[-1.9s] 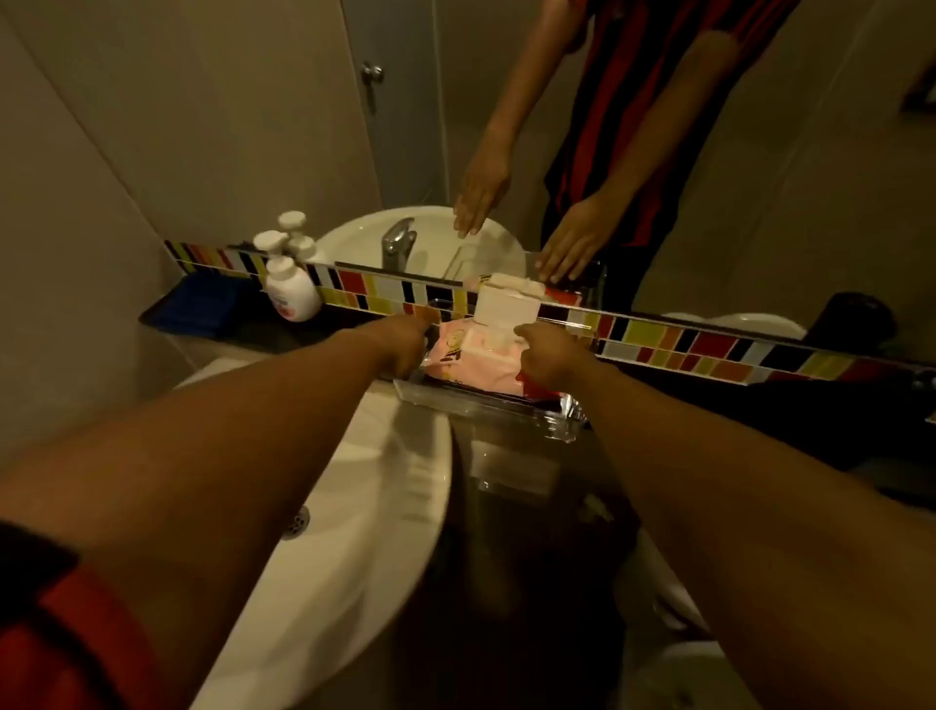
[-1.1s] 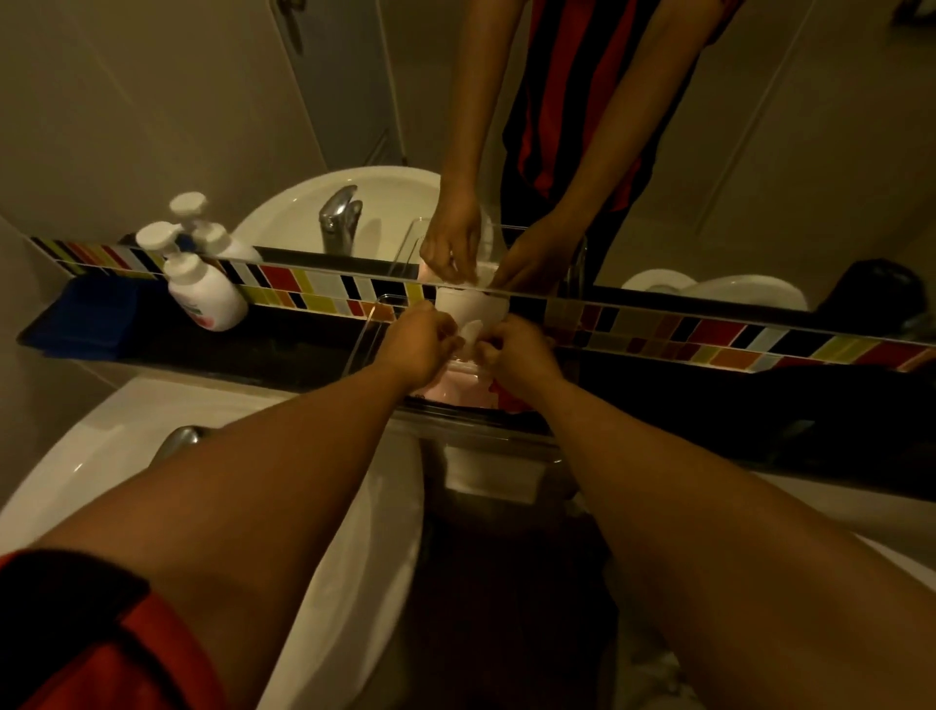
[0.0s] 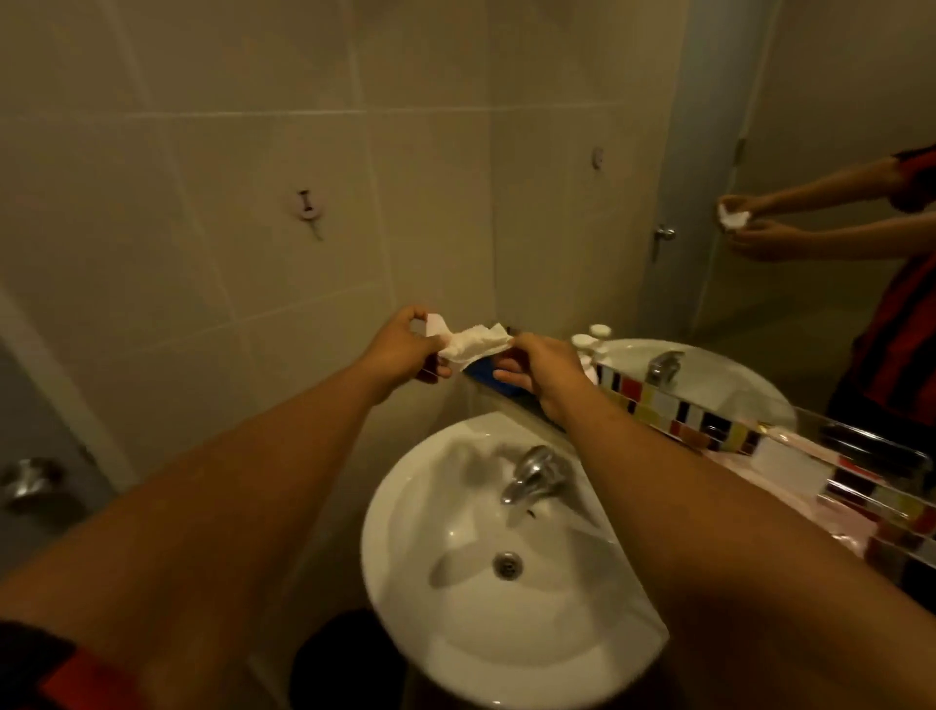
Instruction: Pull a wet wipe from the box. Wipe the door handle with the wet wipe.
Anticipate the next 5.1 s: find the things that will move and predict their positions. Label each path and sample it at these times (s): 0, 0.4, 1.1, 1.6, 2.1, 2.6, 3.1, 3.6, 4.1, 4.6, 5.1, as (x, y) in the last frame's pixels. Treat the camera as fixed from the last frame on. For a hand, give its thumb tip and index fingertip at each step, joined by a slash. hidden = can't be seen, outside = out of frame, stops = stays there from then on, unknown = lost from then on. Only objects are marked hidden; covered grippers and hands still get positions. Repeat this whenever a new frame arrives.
white wet wipe: (472, 344) (229, 387) (36, 474) (38, 497) (33, 496) (38, 493) (6, 502) (22, 491) (41, 480) (20, 490) (40, 488)
left hand: (446, 342)/(439, 327) (152, 421)/(176, 430) (2, 456)/(12, 472) outside outside outside outside outside outside stops
right hand: (511, 343)/(501, 344) (276, 390)/(269, 384) (73, 439)/(55, 446) (69, 462)/(77, 470) (60, 471)/(82, 473) (86, 463)/(84, 447) (3, 492)/(39, 464) outside/(29, 471) (18, 471)/(55, 470) outside/(15, 478) (28, 472)/(42, 473)

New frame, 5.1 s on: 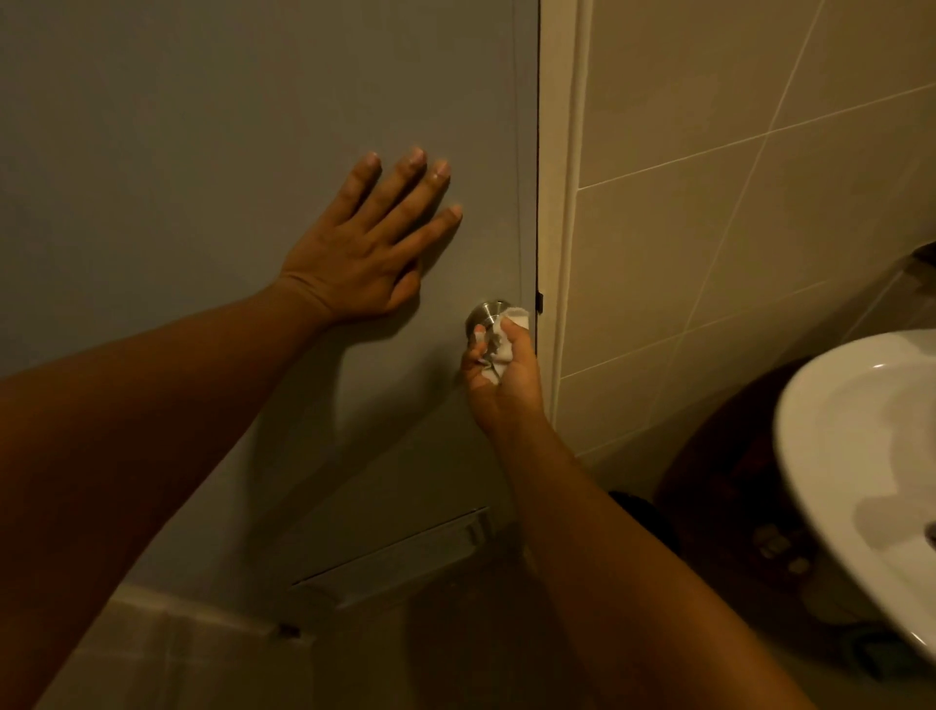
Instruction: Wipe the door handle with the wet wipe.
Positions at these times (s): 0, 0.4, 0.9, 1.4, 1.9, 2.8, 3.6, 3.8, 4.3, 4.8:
left hand: (425, 254)/(457, 190) (426, 252)/(459, 188) (424, 252)/(457, 188) (424, 252)/(459, 188) (425, 256)/(457, 188) (424, 257)/(456, 190) (495, 366)/(485, 336) (504, 356)/(494, 328) (504, 368)/(492, 349) (505, 371)/(493, 363)
right hand: (498, 324)/(492, 325) (473, 343)/(475, 334) (484, 327)/(490, 326) (477, 355)/(488, 318) (469, 342)/(497, 320) (483, 375)/(495, 309) (518, 355)/(510, 325) (520, 360)/(514, 337) (515, 355)/(506, 324) (513, 357)/(506, 321)

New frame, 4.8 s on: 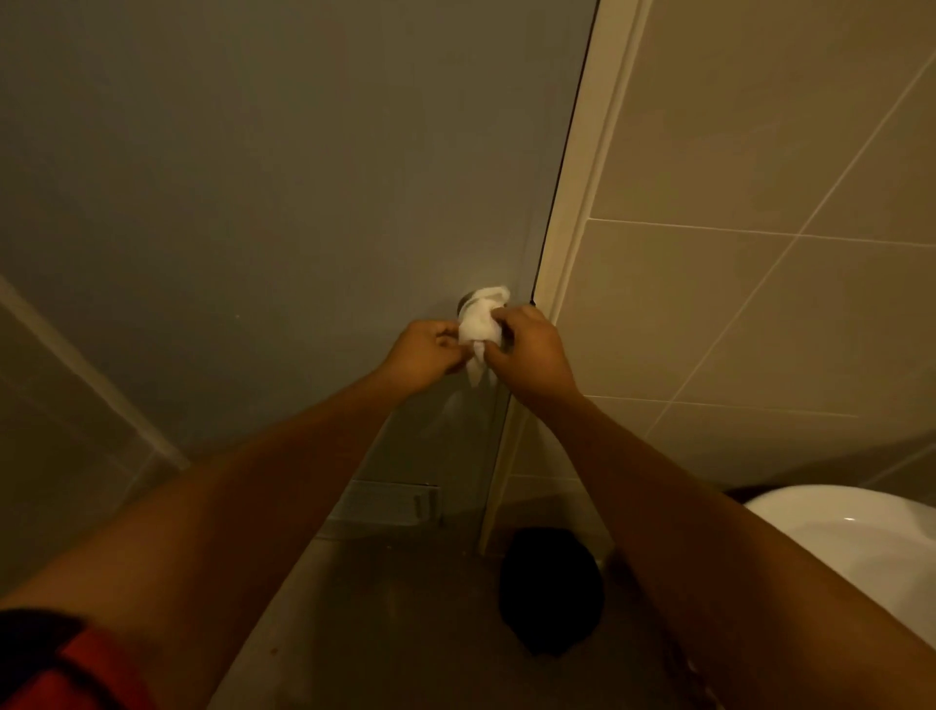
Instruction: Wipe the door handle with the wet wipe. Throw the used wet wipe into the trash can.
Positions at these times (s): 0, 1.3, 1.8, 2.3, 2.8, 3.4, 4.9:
white wet wipe: (481, 325) (477, 325) (483, 320) (482, 323) (480, 325) (477, 322) (591, 441)
left hand: (472, 353)/(469, 345) (469, 354)/(469, 342) (471, 345)/(467, 314) (472, 345)/(472, 313) (471, 343)/(466, 315) (466, 345)/(466, 313) (583, 441)/(571, 442)
right hand: (483, 344)/(493, 313) (484, 340)/(488, 305) (487, 344)/(492, 333) (490, 345)/(496, 326) (486, 341)/(493, 325) (497, 338)/(500, 320) (615, 465)/(610, 474)

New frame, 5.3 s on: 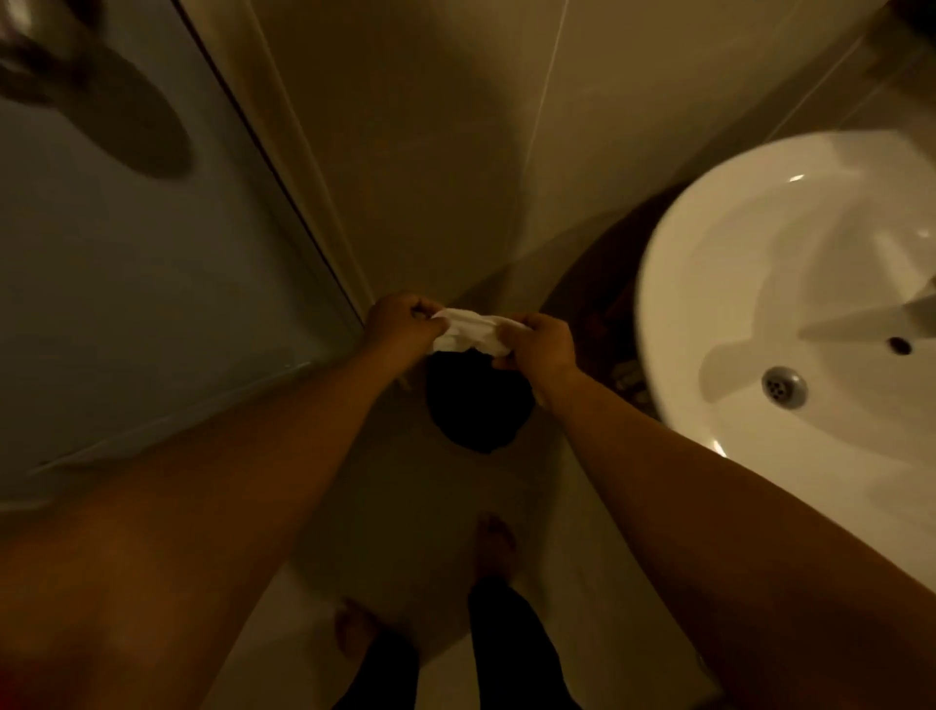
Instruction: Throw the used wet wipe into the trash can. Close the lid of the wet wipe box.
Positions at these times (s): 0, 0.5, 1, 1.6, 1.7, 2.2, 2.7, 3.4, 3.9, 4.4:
white wet wipe: (474, 332) (481, 376) (473, 401) (473, 401) (473, 401) (473, 401) hidden hidden hidden hidden
left hand: (444, 324)/(443, 315) (462, 365)/(455, 361) (458, 340)/(455, 348) (503, 109)/(497, 103) (583, 3)/(567, 4) unknown
right hand: (504, 335)/(497, 332) (513, 377)/(511, 374) (499, 356)/(500, 334) (629, 165)/(649, 108) (784, 100)/(801, 24) unknown

